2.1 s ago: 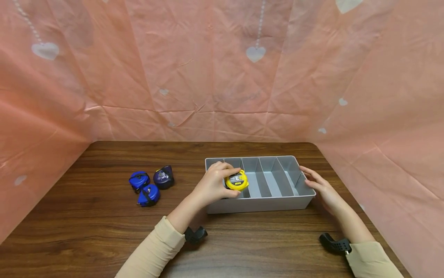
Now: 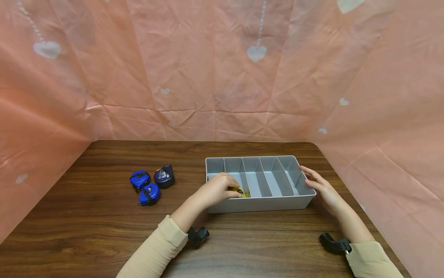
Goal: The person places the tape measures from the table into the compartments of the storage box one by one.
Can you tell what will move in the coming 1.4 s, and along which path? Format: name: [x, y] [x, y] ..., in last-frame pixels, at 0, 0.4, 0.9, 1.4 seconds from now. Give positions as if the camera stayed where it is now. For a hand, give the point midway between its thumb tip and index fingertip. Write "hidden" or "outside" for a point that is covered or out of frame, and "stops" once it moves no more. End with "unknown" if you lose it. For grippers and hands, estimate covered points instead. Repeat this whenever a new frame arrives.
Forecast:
left hand: [245, 195] [244, 195] [243, 187] [236, 178]

